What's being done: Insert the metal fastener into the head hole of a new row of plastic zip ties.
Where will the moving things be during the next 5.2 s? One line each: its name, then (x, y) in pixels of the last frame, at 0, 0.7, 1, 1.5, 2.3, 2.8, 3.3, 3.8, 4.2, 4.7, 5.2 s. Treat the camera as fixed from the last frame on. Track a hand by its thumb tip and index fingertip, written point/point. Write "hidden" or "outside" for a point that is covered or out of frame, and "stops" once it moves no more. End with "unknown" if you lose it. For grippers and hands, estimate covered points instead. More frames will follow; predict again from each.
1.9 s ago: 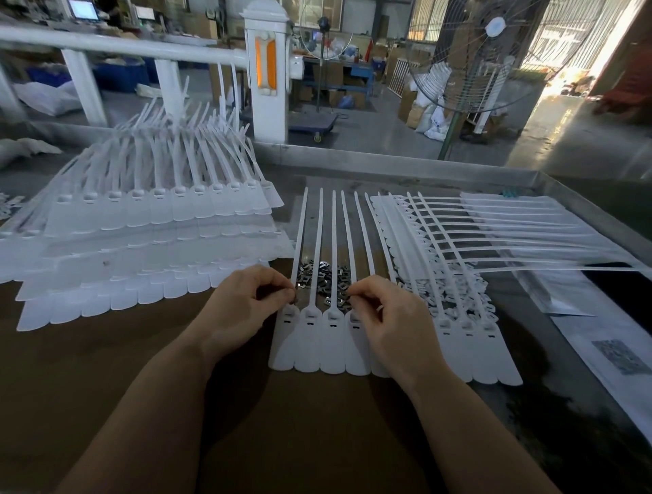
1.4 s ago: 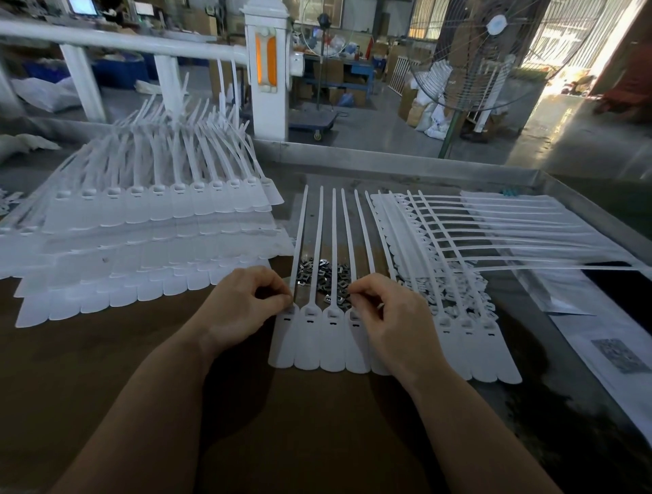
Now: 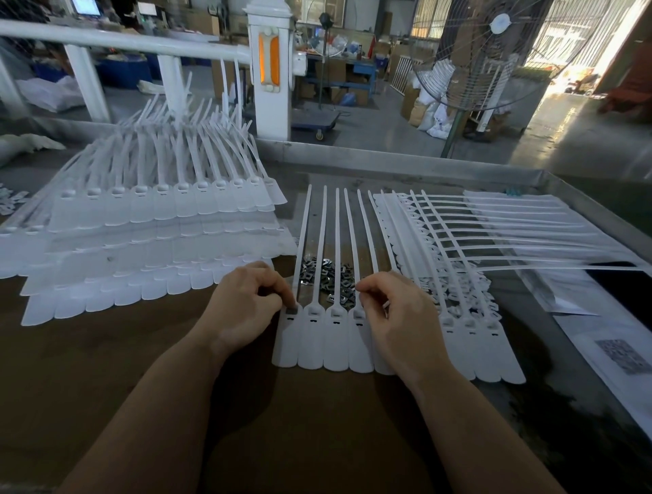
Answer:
small metal fastener: hidden hidden hidden (306, 291) (321, 288) (311, 286) (308, 281) (320, 300) (319, 304) (318, 306) (315, 315)
left hand: (278, 294)/(295, 305) (281, 292)/(297, 310) (282, 291)/(298, 309) (296, 285)/(312, 291) (319, 287)/(326, 287) (312, 283)/(319, 286) (305, 280)/(313, 282) (320, 296)/(330, 297) (322, 301)/(326, 300) stops
right hand: (361, 291)/(356, 286) (348, 287)/(347, 270) (345, 275)/(344, 272) (346, 285)/(342, 280) stops

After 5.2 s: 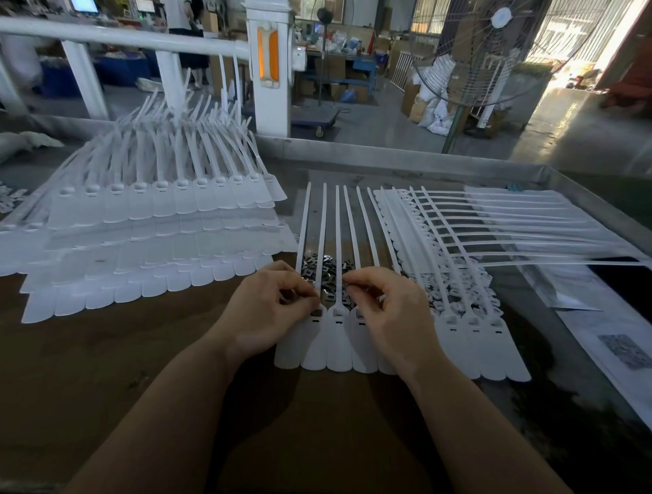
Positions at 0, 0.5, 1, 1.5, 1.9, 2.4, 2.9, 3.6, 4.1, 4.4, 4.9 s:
small metal fastener: (345, 281) (335, 291) (335, 289) (332, 293) (343, 283) (342, 303) (343, 297) (336, 304) (339, 305) (340, 312) (334, 317)
left hand: (322, 298)/(327, 298) (333, 293)/(341, 282) (329, 299)/(336, 285) (328, 295)/(336, 285) (321, 284)/(331, 279) (311, 281)/(310, 262) (317, 284)/(318, 269) (340, 310)/(339, 299) (325, 297)/(332, 282) (319, 295)/(329, 282) (319, 294)/(330, 281)
right hand: (348, 284)/(341, 274) (337, 294)/(336, 292) (342, 290)/(337, 285) (336, 290)/(334, 291) (346, 282)/(343, 286) (342, 297)/(342, 299) (343, 293)/(345, 298) (333, 297)/(335, 302) (340, 296)/(341, 302) (342, 300)/(345, 306) (347, 295)/(344, 295)

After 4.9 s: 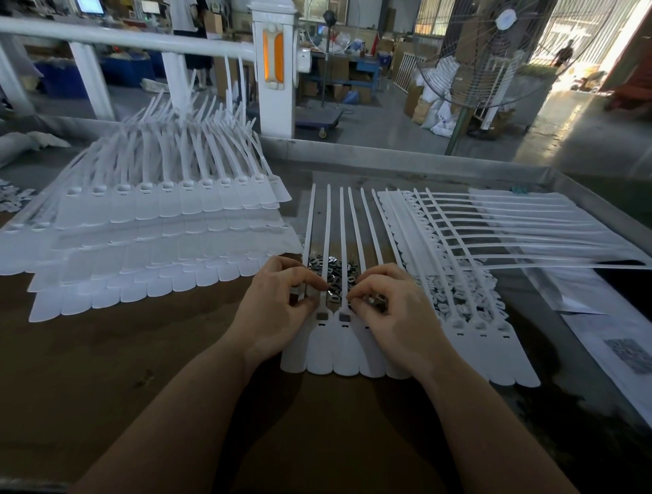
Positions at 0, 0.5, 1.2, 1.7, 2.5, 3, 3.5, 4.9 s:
row of white plastic zip ties: (356, 324) (355, 326) (343, 331) (342, 330) (342, 331) (341, 329) stops
small metal fastener: hidden hidden hidden hidden (361, 298) (366, 276) (365, 276) (352, 317)
left hand: (321, 297)/(332, 284) (308, 289)/(309, 261) (299, 290)/(311, 279) (299, 290)/(311, 279) (299, 291)/(311, 281) (298, 287)/(311, 276) (297, 285)/(307, 272) (296, 284)/(307, 269)
right hand: (349, 298)/(346, 298) (386, 287)/(379, 282) (361, 303)/(357, 294) (362, 294)/(359, 291) (358, 298)/(361, 296) (366, 281)/(359, 268) (368, 279)/(359, 270) (349, 310)/(349, 314)

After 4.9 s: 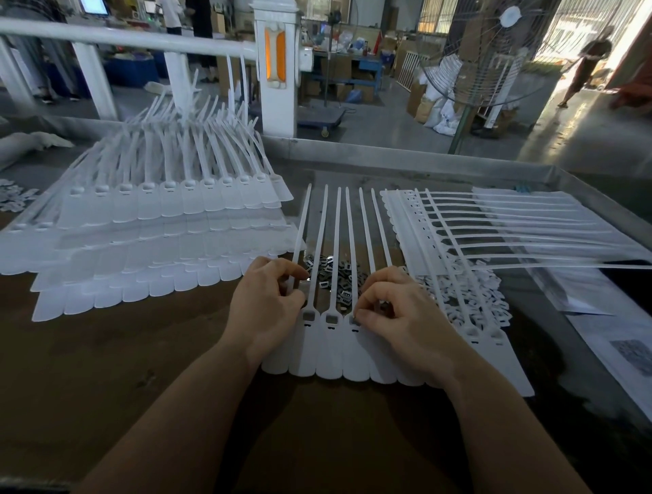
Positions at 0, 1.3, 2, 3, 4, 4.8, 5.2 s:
right hand: (352, 309)/(352, 314) (380, 297)/(357, 308) (362, 292)/(359, 279) (347, 287)/(347, 273) (358, 280)/(356, 269) (363, 280)/(362, 271) (366, 277)/(366, 275)

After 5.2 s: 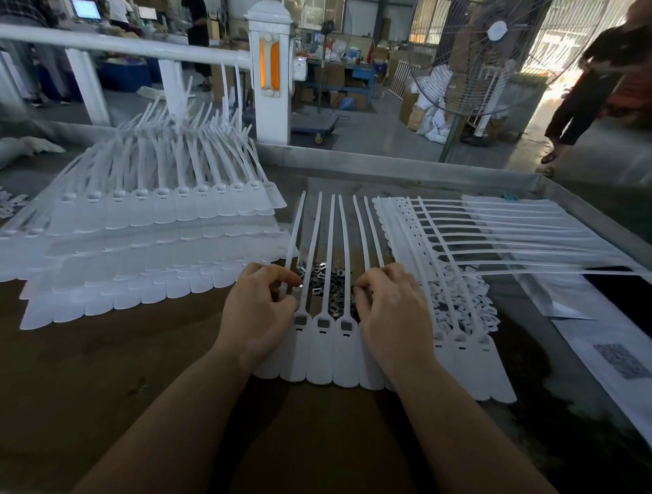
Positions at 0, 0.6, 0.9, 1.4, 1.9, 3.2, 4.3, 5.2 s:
small metal fastener: hidden hidden hidden hidden (361, 283) (373, 280) (367, 321) (368, 318)
right hand: (359, 283)/(359, 280) (358, 285)/(358, 282) (356, 287)/(357, 283) (358, 284)/(358, 283) (363, 280)/(362, 284) (378, 274)/(370, 265) (363, 316)/(366, 324) (367, 310)/(368, 312)

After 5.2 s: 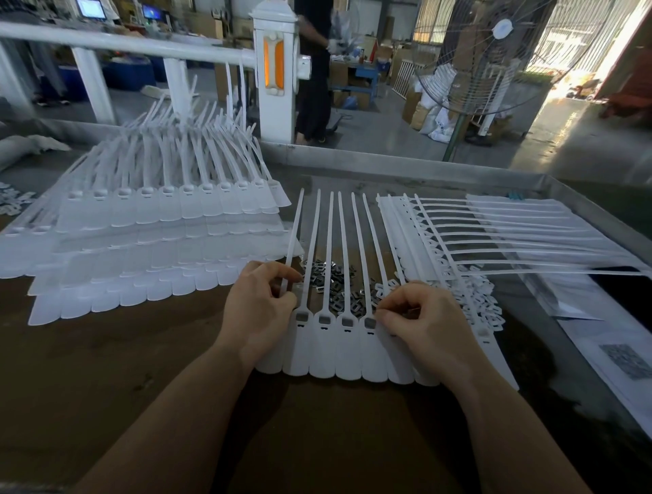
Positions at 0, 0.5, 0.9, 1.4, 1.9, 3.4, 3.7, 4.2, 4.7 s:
small metal fastener: hidden hidden hidden hidden (376, 288) (394, 323) stops
right hand: (373, 309)/(374, 310) (391, 312)/(367, 325) (374, 304)/(364, 304) (351, 297)/(351, 295) (376, 285)/(370, 286) (395, 321)/(390, 324) (393, 322)/(388, 323) (397, 314)/(386, 313) (410, 320)/(387, 324)

